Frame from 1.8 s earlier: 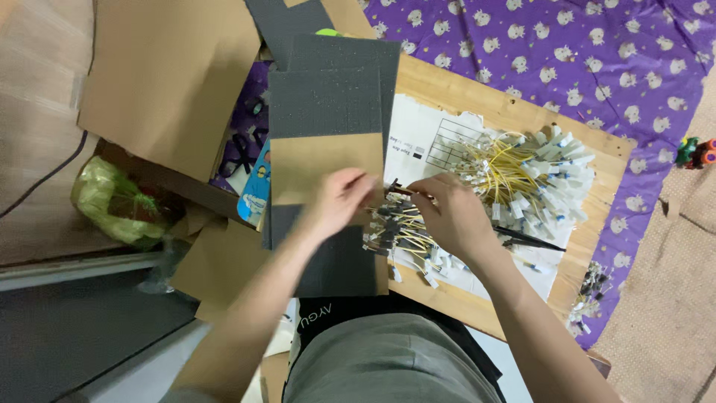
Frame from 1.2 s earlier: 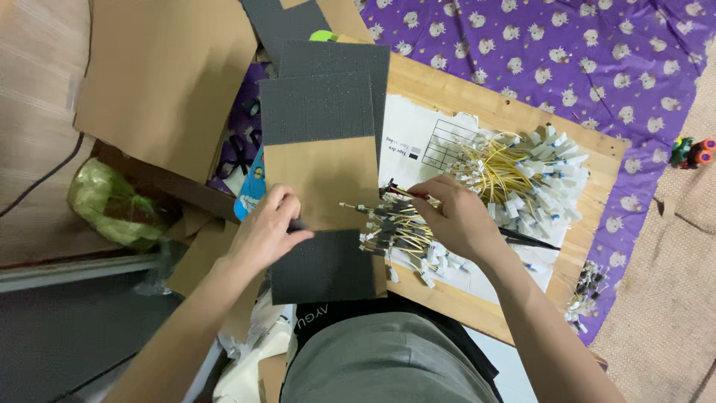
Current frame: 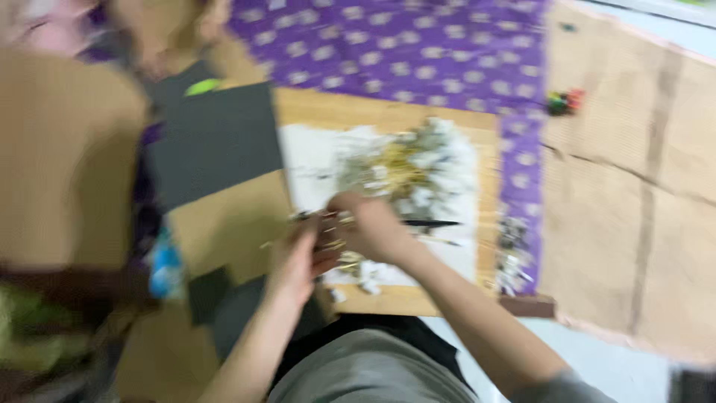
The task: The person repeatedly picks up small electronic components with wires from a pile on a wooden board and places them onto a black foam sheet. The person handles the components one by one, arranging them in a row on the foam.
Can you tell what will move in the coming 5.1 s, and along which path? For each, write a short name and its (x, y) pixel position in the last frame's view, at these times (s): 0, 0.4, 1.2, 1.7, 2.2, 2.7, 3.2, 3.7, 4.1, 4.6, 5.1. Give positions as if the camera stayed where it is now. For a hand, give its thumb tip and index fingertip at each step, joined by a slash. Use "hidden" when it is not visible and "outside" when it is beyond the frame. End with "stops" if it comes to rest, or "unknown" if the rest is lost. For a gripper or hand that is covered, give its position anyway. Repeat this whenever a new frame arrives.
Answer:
yellow wire with white connectors: (339, 221) (244, 255) (397, 228) (406, 215) (401, 218) (399, 215) (391, 218) hidden hidden hidden hidden
yellow wire with white connectors: hidden hidden hidden hidden hidden hidden hidden (429, 185) (389, 203) stops
small dark foam strip: (319, 225) (225, 263) (384, 228) (388, 210) (384, 216) (375, 219) hidden hidden hidden hidden hidden
small dark foam strip: hidden hidden hidden hidden hidden hidden hidden (259, 257) (303, 224) (371, 210) (369, 211)
left hand: (312, 220)/(325, 223) (210, 287)/(244, 311) (377, 226)/(382, 213) (346, 190)/(371, 183) (383, 231)/(381, 190) (389, 223)/(392, 213) (329, 224)/(332, 213) (268, 261)/(255, 251) (299, 230)/(290, 227) (363, 220)/(362, 219) (362, 211)/(365, 214)
right hand: (335, 223)/(330, 211) (238, 255)/(237, 247) (394, 226)/(398, 217) (403, 226)/(408, 220) (400, 221)/(403, 220) (411, 221)/(413, 213) (453, 160)/(448, 155) (399, 183)/(396, 175) (367, 205)/(367, 199) (383, 211)/(376, 198) (388, 215)/(391, 203)

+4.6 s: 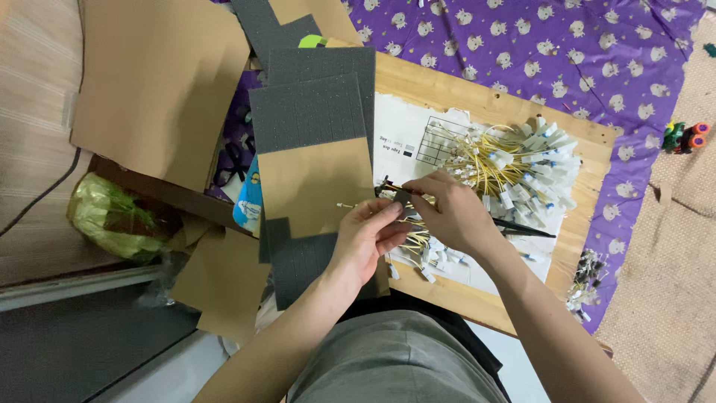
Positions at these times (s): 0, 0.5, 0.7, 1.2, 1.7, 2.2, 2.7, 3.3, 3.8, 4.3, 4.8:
yellow wire with white connectors: (421, 196) (420, 198) (428, 193) (424, 208) (421, 205) (421, 207) (401, 207) hidden hidden hidden hidden
yellow wire with white connectors: hidden hidden hidden hidden hidden hidden (479, 166) (430, 189) (422, 196) (422, 198) (424, 191)
small dark foam strip: hidden hidden hidden hidden hidden hidden (278, 227) (276, 238) (394, 206) (402, 195) (399, 190)
left hand: (393, 208)/(391, 207) (394, 198)/(395, 202) (385, 201)/(397, 219) (399, 214)/(401, 198) (380, 192)/(398, 174) (409, 216)/(414, 206) (285, 235)/(284, 202) (290, 240)/(270, 228) (381, 210)/(383, 204) (392, 202)/(393, 204) (381, 203)/(400, 221)
right hand: (415, 200)/(408, 186) (420, 204)/(424, 193) (421, 191)/(424, 184) (422, 211)/(424, 204) (422, 217)/(422, 210) (454, 198)/(454, 189) (479, 164)/(483, 157) (415, 192)/(412, 182) (410, 195)/(403, 187) (413, 198)/(406, 185) (420, 190)/(421, 183)

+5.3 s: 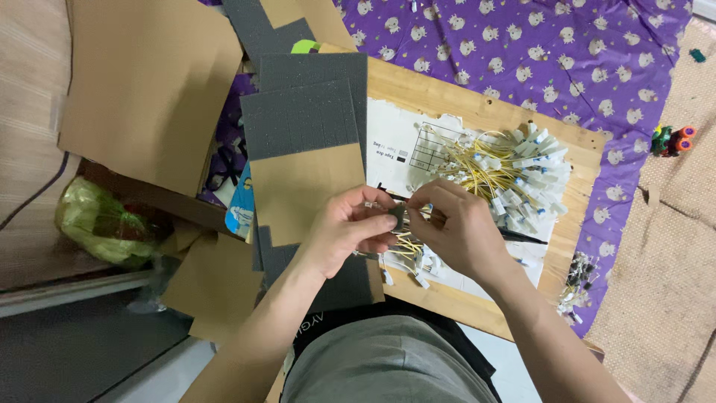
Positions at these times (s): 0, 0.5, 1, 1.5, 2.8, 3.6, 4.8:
yellow wire with white connectors: (418, 213) (410, 217) (407, 215) (399, 214) hidden hidden hidden
yellow wire with white connectors: hidden hidden hidden (475, 170) (409, 203) (411, 202) (413, 212)
small dark foam strip: (397, 215) (389, 213) (379, 224) hidden hidden hidden hidden
small dark foam strip: hidden hidden hidden hidden (358, 217) (392, 204) (394, 210)
left hand: (392, 218)/(393, 203) (359, 188)/(380, 181) (393, 226)/(398, 210) (284, 225)/(281, 199) (353, 222)/(348, 210) (391, 202)/(387, 213) (373, 204)/(382, 180)
right hand: (411, 214)/(414, 205) (410, 224)/(408, 213) (417, 225)/(418, 216) (470, 174)/(478, 172) (408, 209)/(399, 191) (410, 210)/(407, 189) (415, 220)/(417, 210)

